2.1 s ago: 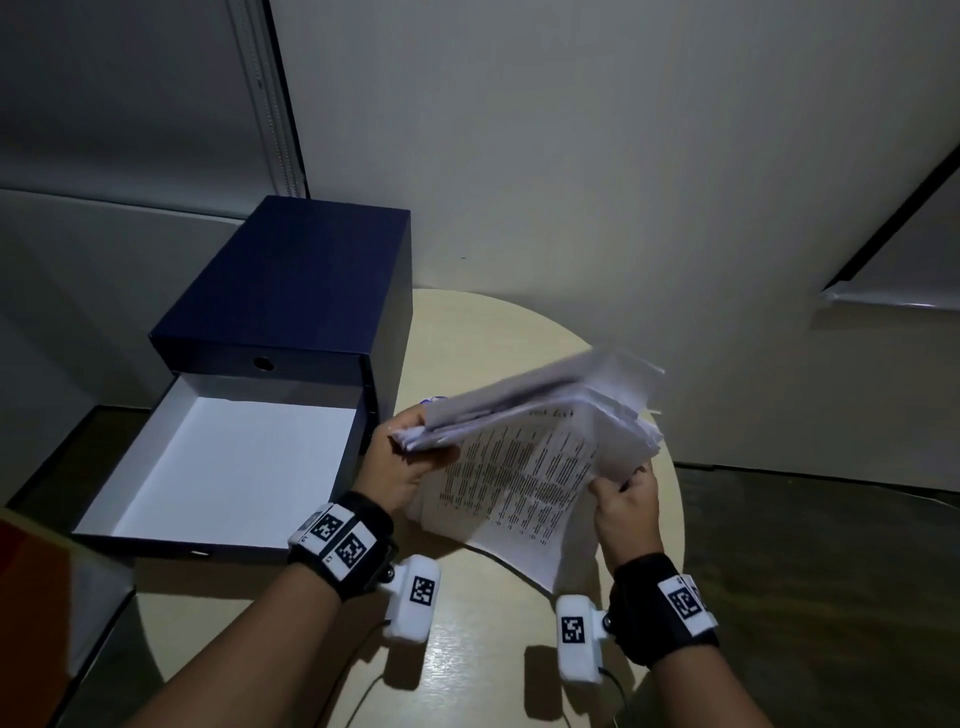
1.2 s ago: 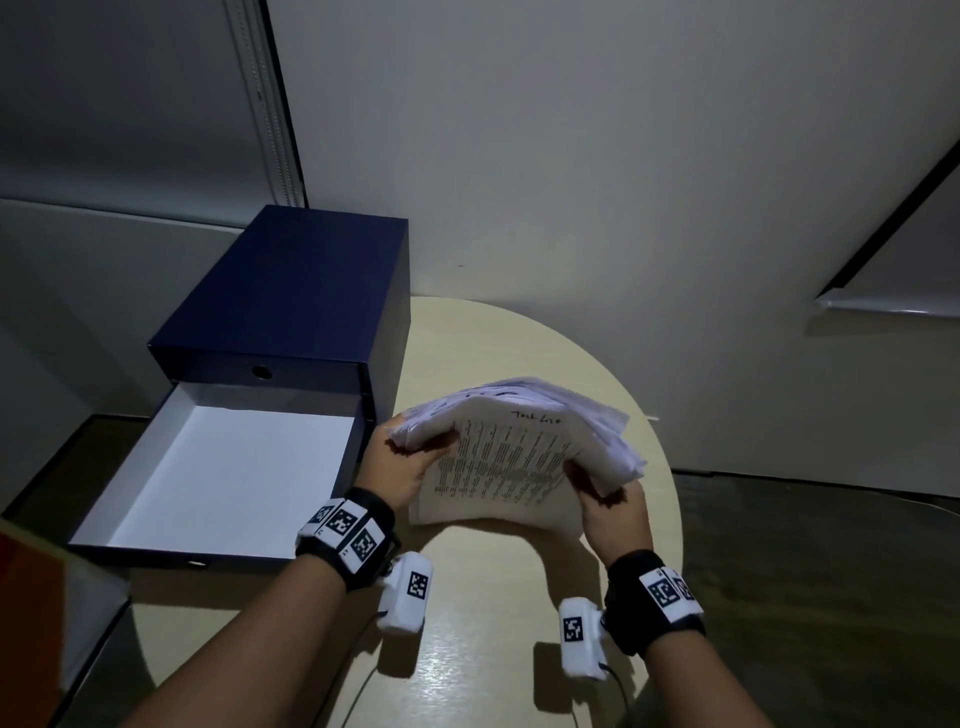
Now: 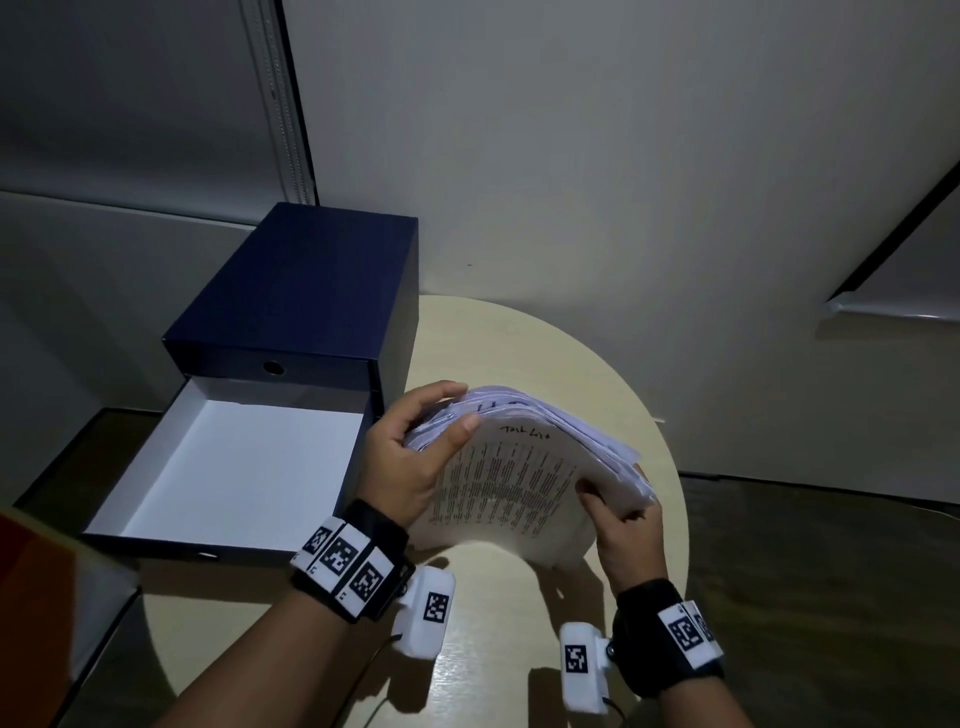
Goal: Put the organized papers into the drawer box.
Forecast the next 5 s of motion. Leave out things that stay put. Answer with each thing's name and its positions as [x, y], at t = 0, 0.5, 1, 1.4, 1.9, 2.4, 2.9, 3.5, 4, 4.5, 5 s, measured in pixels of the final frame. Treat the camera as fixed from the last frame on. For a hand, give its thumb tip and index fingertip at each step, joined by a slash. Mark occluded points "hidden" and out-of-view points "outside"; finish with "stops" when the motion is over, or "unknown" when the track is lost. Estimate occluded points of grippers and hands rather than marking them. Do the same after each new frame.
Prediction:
stack of printed white papers: [518, 470] [520, 469] [519, 472] [518, 474] [519, 474] [553, 495] [540, 504] [527, 505] stops
left hand: [472, 417]/[460, 391] [437, 399]/[440, 401] [466, 399]/[466, 399] [440, 408]/[443, 396] [452, 433]/[450, 377] [441, 461]/[447, 421] [452, 514]/[442, 488] [441, 451]/[430, 447] [429, 447]/[427, 446] [421, 445]/[426, 445] [432, 452]/[419, 443]
right hand: [579, 493]/[589, 457] [582, 488]/[592, 454] [578, 485]/[587, 453] [581, 478]/[593, 451] [581, 467]/[578, 446] [678, 477]/[773, 445] [612, 549]/[625, 516] [629, 493]/[635, 494] [640, 493]/[644, 497] [634, 498]/[646, 496] [619, 567]/[640, 507]

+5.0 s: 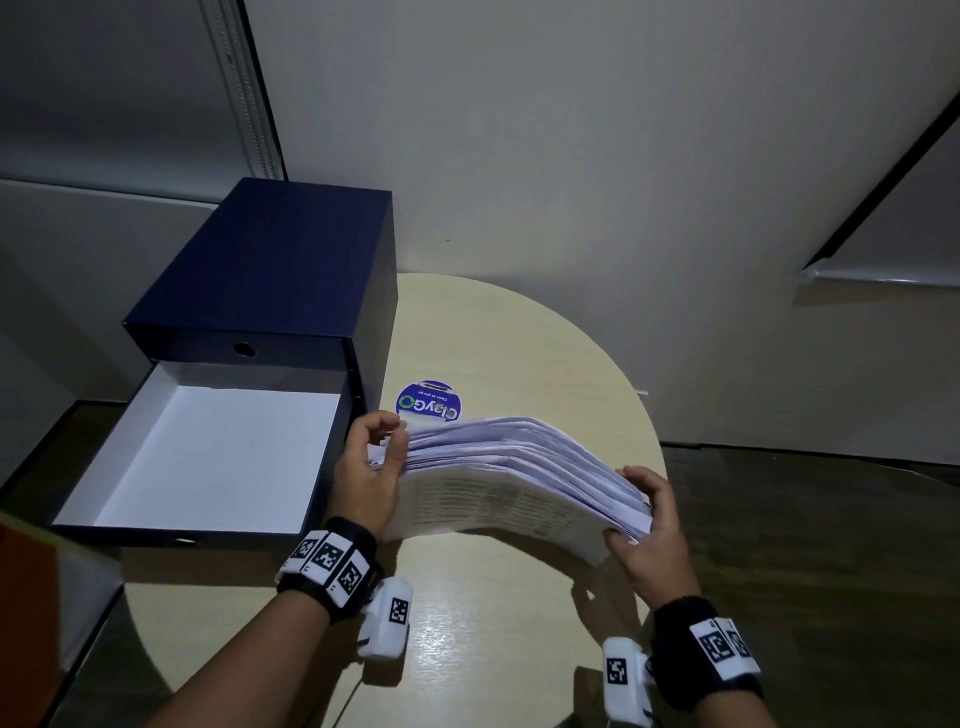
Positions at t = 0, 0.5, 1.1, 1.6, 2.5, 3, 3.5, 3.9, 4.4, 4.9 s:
stack of printed white papers: [510, 477] [511, 487] [501, 532] [499, 515] [496, 512] [499, 509] [499, 506] [499, 503] [491, 505] [499, 460]
left hand: [410, 429]/[397, 420] [417, 467]/[417, 447] [395, 510]/[388, 504] [403, 516]/[394, 487] [383, 460]/[387, 463] [391, 461]/[388, 457] [397, 468]/[394, 464] [375, 470]/[381, 472] [397, 439]/[388, 422] [410, 413]/[389, 354]
right hand: [600, 533]/[619, 474] [603, 504]/[616, 486] [607, 553]/[611, 517] [598, 553]/[606, 511] [613, 486]/[616, 489] [626, 486]/[626, 492] [613, 495]/[621, 484] [617, 495]/[620, 495] [575, 491]/[585, 435] [541, 440]/[556, 445]

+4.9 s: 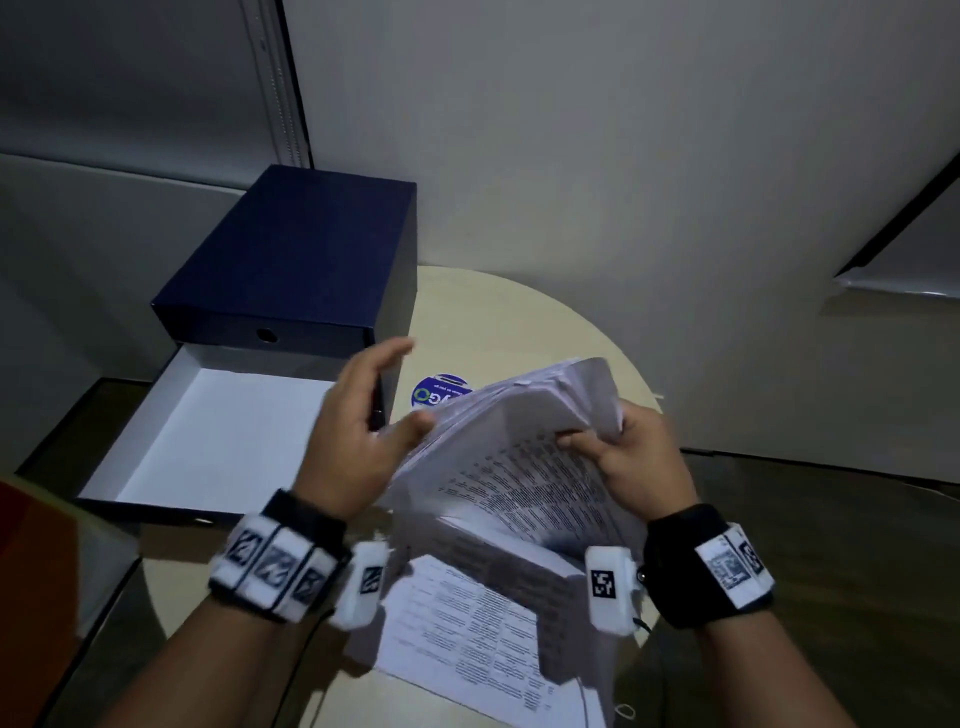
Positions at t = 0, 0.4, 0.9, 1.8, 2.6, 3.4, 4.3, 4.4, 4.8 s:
stack of printed white papers: [518, 458] [500, 457] [487, 447] [519, 489] [526, 440] [498, 453] [484, 506] [475, 513] [475, 508]
left hand: [433, 406]/[412, 346] [379, 519]/[382, 454] [472, 535]/[500, 502] [442, 494]/[463, 485] [449, 420]/[442, 398] [430, 442]/[426, 420] [439, 462]/[437, 447] [433, 470]/[430, 455] [422, 478]/[416, 472]
right hand: [560, 439]/[576, 445] [541, 434]/[556, 438] [516, 424]/[531, 426] [568, 412]/[580, 410] [612, 419]/[605, 396] [566, 514]/[588, 448] [563, 436]/[550, 449] [564, 456]/[556, 439] [564, 537]/[541, 525]

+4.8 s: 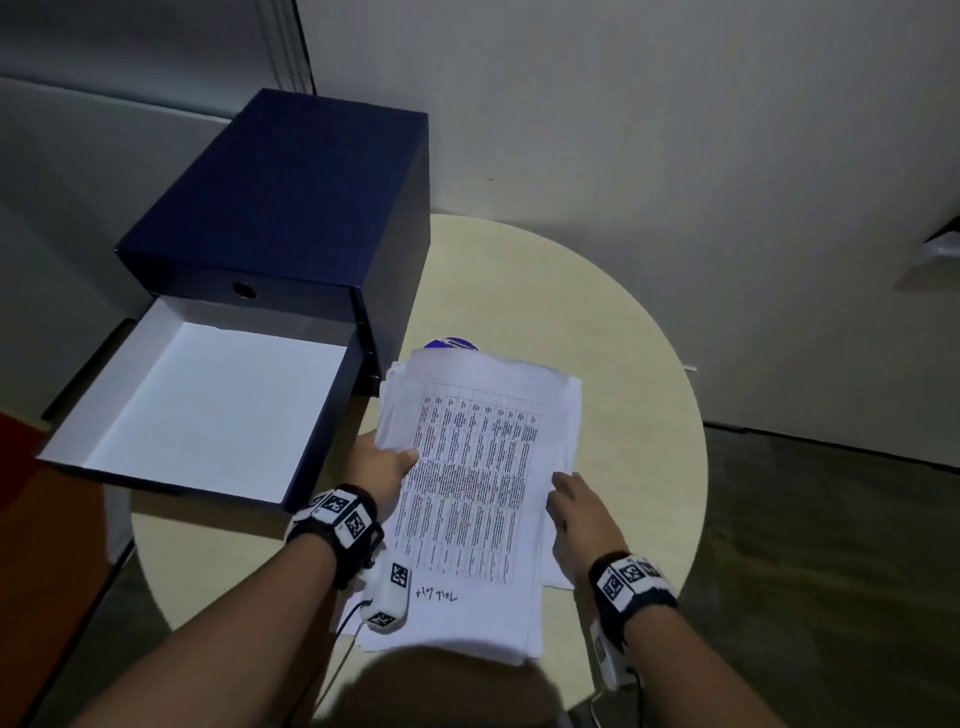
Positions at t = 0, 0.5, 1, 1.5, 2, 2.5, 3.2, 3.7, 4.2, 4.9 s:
stack of printed white papers: [474, 488] [487, 532] [516, 401] [499, 421] [490, 429] [491, 427] [493, 442] [485, 434] [485, 457] [493, 453]
left hand: [417, 454]/[411, 446] [435, 487]/[418, 470] [436, 442]/[421, 400] [436, 439]/[423, 380] [422, 440]/[423, 378] [433, 413]/[413, 364] [428, 389]/[423, 362] [423, 430]/[401, 384] [405, 366]/[405, 362] [443, 418]/[416, 356]
right hand: [570, 524]/[546, 508] [529, 528]/[553, 511] [601, 458]/[598, 446] [556, 473]/[585, 426] [570, 467]/[592, 399] [560, 437]/[586, 397] [574, 427]/[592, 404] [552, 468]/[573, 438] [598, 412]/[595, 412] [602, 420]/[601, 407]

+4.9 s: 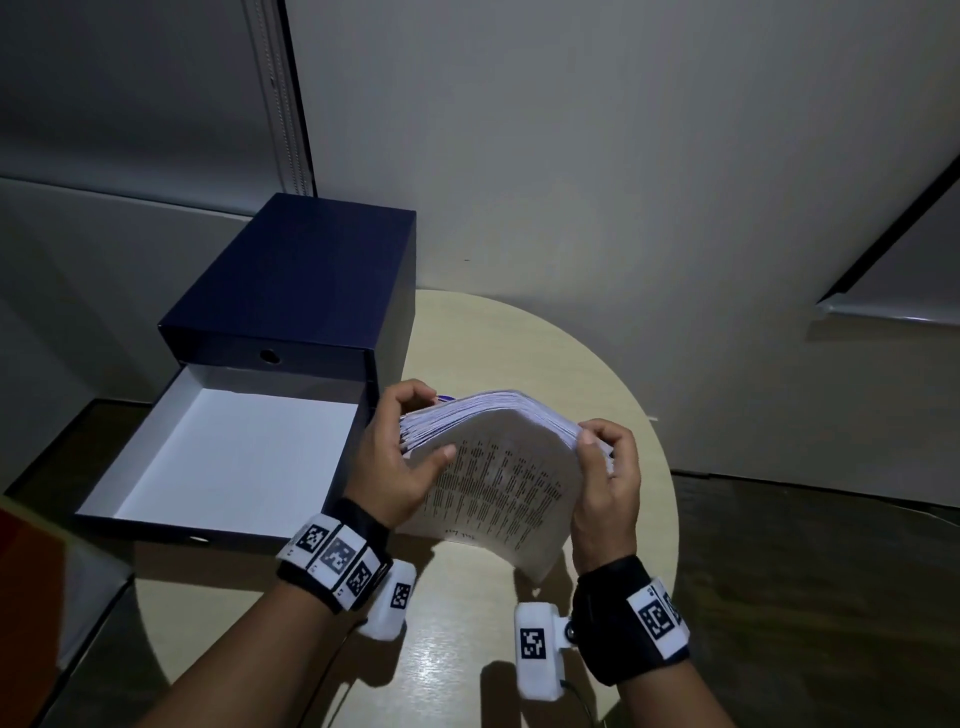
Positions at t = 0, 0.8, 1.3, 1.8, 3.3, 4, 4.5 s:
stack of printed white papers: [499, 473] [517, 491] [526, 490] [527, 520] [532, 537] [529, 534] [512, 535]
left hand: [457, 447]/[434, 398] [443, 425]/[447, 414] [417, 471]/[413, 440] [428, 512]/[422, 474] [419, 472]/[423, 478] [436, 540]/[420, 477] [403, 514]/[410, 498]
right hand: [583, 438]/[581, 431] [586, 438]/[635, 376] [617, 511]/[621, 495] [614, 563]/[640, 529] [653, 528]/[650, 531] [627, 585]/[656, 531] [612, 567]/[608, 532]

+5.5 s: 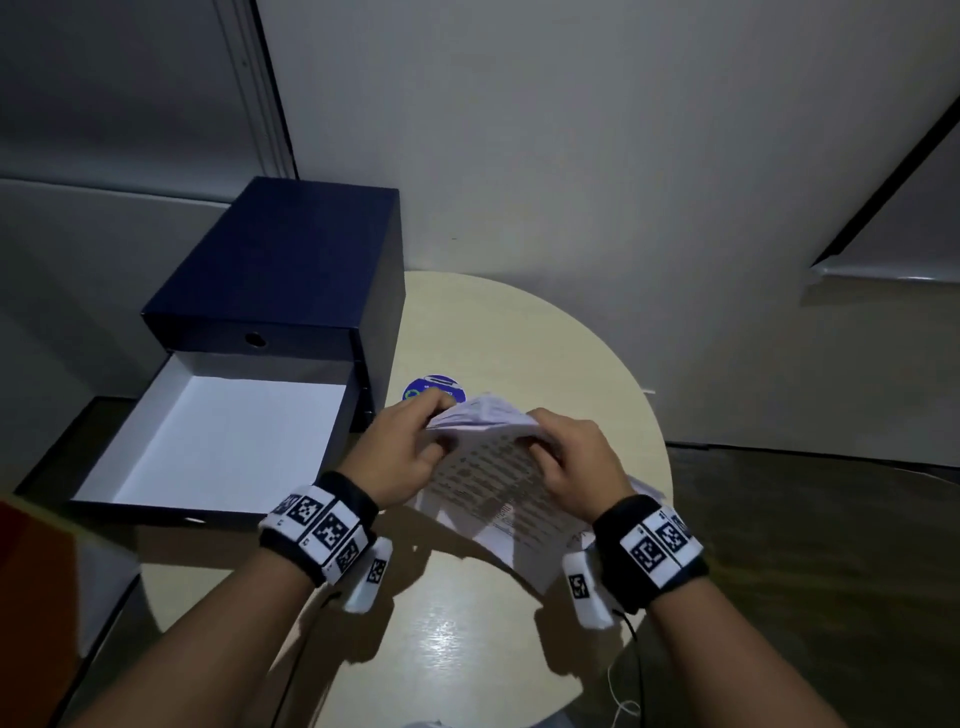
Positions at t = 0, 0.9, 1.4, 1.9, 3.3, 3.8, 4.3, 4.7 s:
stack of printed white papers: [499, 488] [482, 460] [477, 461] [479, 462] [503, 483] stops
left hand: [447, 438]/[454, 425] [420, 422]/[401, 386] [412, 437]/[402, 371] [412, 420]/[412, 383] [406, 460]/[399, 450] [404, 457]/[396, 447] stops
right hand: [535, 445]/[521, 436] [545, 469]/[551, 433] [537, 477]/[546, 437] [541, 443]/[568, 402] [603, 494]/[610, 469] [618, 478]/[610, 465] [618, 484]/[605, 456] [598, 474]/[589, 453]

